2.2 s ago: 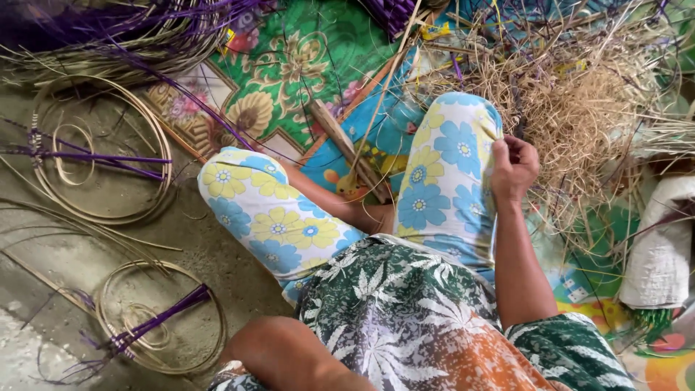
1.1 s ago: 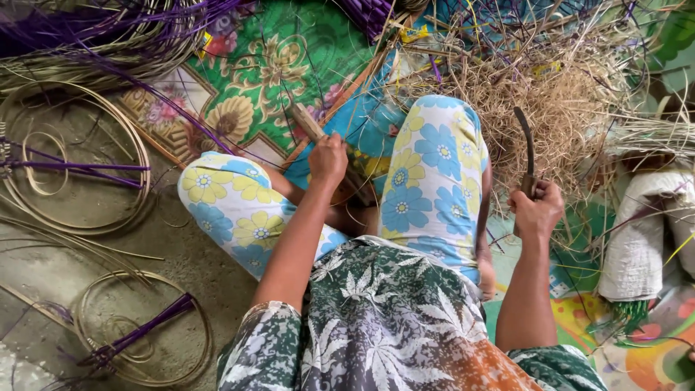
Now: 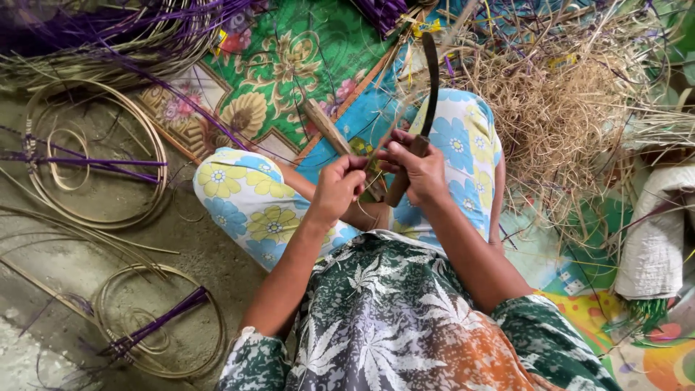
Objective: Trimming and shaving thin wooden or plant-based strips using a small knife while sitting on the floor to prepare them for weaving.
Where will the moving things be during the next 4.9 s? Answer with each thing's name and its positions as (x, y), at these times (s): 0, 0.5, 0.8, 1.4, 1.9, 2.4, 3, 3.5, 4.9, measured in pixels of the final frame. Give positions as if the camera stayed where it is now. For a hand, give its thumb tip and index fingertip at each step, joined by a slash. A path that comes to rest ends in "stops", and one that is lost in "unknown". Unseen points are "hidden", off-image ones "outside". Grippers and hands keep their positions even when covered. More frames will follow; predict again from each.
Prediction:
curved knife with wooden handle: (424, 133) (559, 81) (577, 88) (484, 155) (484, 153) (484, 154) (482, 151) (480, 148) (488, 153)
thin tan cane strip: (418, 89) (449, 122) (428, 121) (511, 83) (504, 95) (489, 107) (465, 128) (430, 163) (285, 173)
left hand: (360, 177)/(369, 165) (301, 237)/(307, 231) (302, 220)/(304, 212) (445, 146)/(439, 155) (448, 147)/(442, 153) (430, 162)/(428, 168) (382, 207)/(383, 216) (333, 261)/(338, 270) (330, 166)/(322, 168)
right hand: (394, 144)/(401, 134) (517, 79)/(523, 80) (572, 74)/(559, 78) (476, 152)/(498, 162) (474, 150)/(497, 164) (473, 147)/(495, 162) (470, 145)/(492, 163) (470, 144)/(492, 160) (466, 147)/(458, 145)

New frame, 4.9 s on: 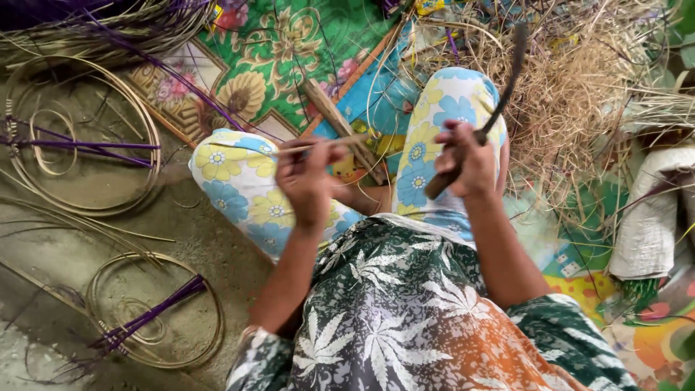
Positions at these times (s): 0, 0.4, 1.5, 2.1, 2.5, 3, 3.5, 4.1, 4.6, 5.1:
curved knife with wooden handle: (485, 130) (466, 126) (481, 131) (484, 126) (484, 126) (485, 126) (513, 139) (457, 121) (443, 126) (412, 134)
thin tan cane strip: (277, 154) (317, 176) (487, 78) (461, 105) (451, 115) (429, 137) (366, 166) (362, 170) (349, 183) (317, 209)
left hand: (323, 146)/(315, 148) (419, 152)/(415, 151) (440, 131)/(434, 139) (404, 164)/(408, 171) (393, 172)/(398, 177) (377, 187)/(379, 194) (320, 213)/(327, 214) (309, 208)/(310, 208) (346, 195)/(339, 185) (394, 146)/(393, 148)
right hand: (463, 124)/(455, 123) (434, 125)/(438, 127) (471, 129)/(492, 142) (473, 122)/(492, 138) (472, 121)/(491, 137) (473, 118)/(491, 136) (511, 103)/(518, 108) (472, 107)/(444, 125) (450, 107)/(433, 137) (425, 119)/(407, 156)

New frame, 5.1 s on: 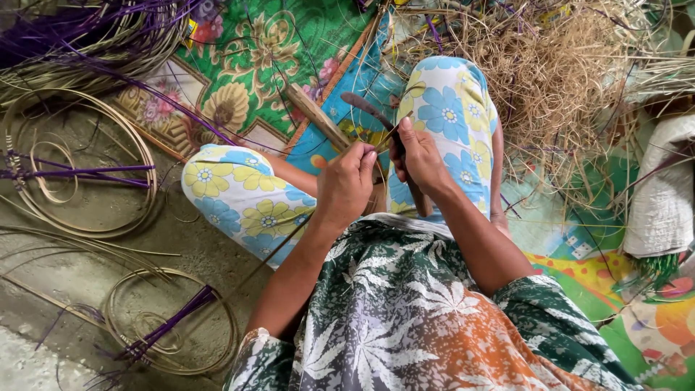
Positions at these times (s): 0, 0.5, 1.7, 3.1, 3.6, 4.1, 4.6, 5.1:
curved knife with wooden handle: (395, 135) (395, 138) (398, 179) (404, 177) (394, 151) (405, 179) (406, 203) (477, 144)
thin tan cane strip: (304, 223) (291, 226) (283, 212) (293, 217) (307, 210) (300, 225) (274, 220) (307, 152)
left hand: (374, 152)/(375, 153) (364, 161)/(366, 161) (370, 176)/(369, 178) (376, 177)/(373, 183) (371, 173)/(373, 176) (381, 181)/(381, 150) (382, 198)/(372, 203) (328, 139)/(332, 116)
right hand: (407, 118)/(393, 157) (408, 113)/(396, 162) (393, 151)/(414, 190) (403, 149)/(419, 191) (400, 143)/(396, 179) (406, 150)/(424, 193) (422, 157)/(427, 218) (493, 121)/(473, 130)

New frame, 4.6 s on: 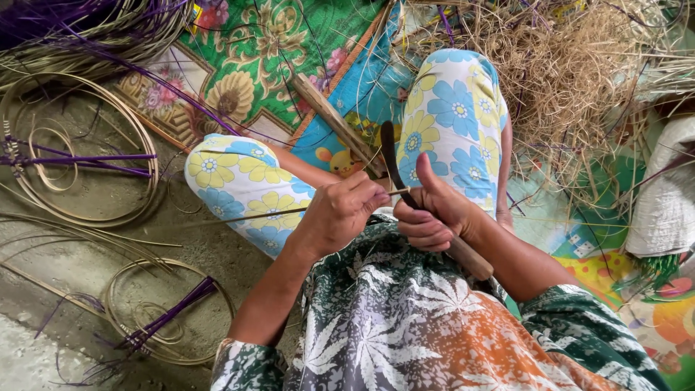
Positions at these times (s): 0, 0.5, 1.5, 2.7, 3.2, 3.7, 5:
curved knife with wooden handle: (410, 200) (485, 142) (416, 158) (409, 162) (444, 128) (445, 136) (482, 80)
thin tan cane strip: (277, 214) (311, 146) (365, 218) (360, 235) (360, 267) (389, 223) (428, 144)
left hand: (387, 194)/(376, 199) (333, 134)/(338, 110) (405, 188)/(407, 185) (403, 187)/(407, 184) (403, 197)/(406, 205) (406, 191)/(410, 199) (373, 221)/(386, 191)
right hand: (428, 154)/(431, 216) (501, 119)/(481, 128) (393, 156)/(408, 174) (394, 152)/(401, 177) (425, 128)/(426, 158) (483, 123)/(430, 152) (505, 61)/(471, 98)

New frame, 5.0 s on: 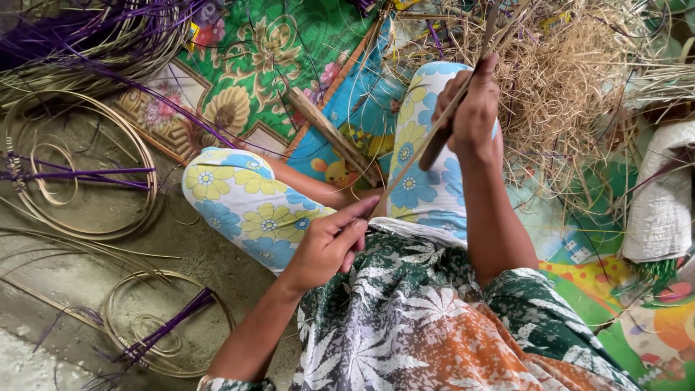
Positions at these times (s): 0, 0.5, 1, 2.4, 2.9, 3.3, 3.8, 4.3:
curved knife with wooden handle: (469, 87) (421, 122) (384, 175) (426, 153) (448, 162) (442, 163) stops
thin tan cane strip: (418, 150) (409, 150) (383, 180) (432, 147) (440, 151) (406, 178) (393, 183) (372, 175)
thin tan cane strip: hidden hidden (329, 48) (314, 106) (447, 132) (319, 24) (340, 12) hidden
left hand: (366, 225)/(379, 196) (380, 204)/(389, 180) (326, 104)/(350, 104) (307, 100)/(320, 111) (346, 225)/(370, 195) (262, 81)/(246, 52) (265, 53)/(271, 53) (389, 119)/(382, 134)
right hand: (490, 69)/(459, 104) (438, 105)/(408, 143) (384, 133)/(384, 179) (409, 128)/(404, 120) (451, 125)/(450, 128) (446, 126)/(448, 129) (445, 123)/(448, 126) (451, 116)/(451, 120)

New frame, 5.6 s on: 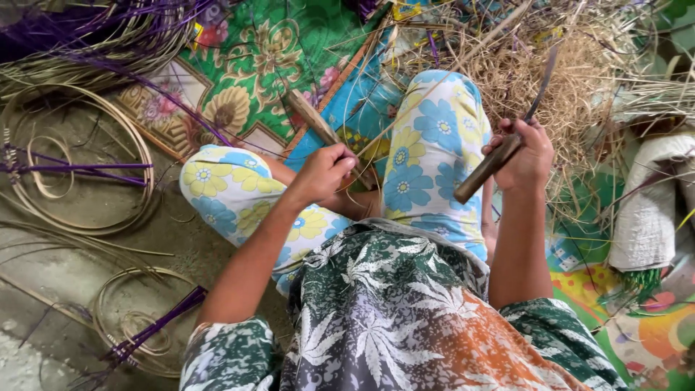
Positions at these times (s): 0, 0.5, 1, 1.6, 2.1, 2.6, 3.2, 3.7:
curved knife with wooden handle: (517, 133) (471, 134) (464, 127) (469, 128) (470, 127) stops
thin tan cane strip: (418, 100) (453, 90) (460, 87) (471, 87) (474, 87) (469, 90) (451, 106) (447, 109)
left hand: (354, 165)/(357, 165) (413, 125)/(412, 126) (425, 117)/(421, 119) (434, 114)/(428, 113) (434, 115)/(429, 115) (422, 128)/(418, 131) (399, 155)/(393, 158) (403, 159)/(394, 150)
right hand: (524, 117)/(526, 120) (464, 131)/(477, 126) (455, 127)/(459, 122) (457, 121)/(466, 124) (459, 122)/(469, 127) stops

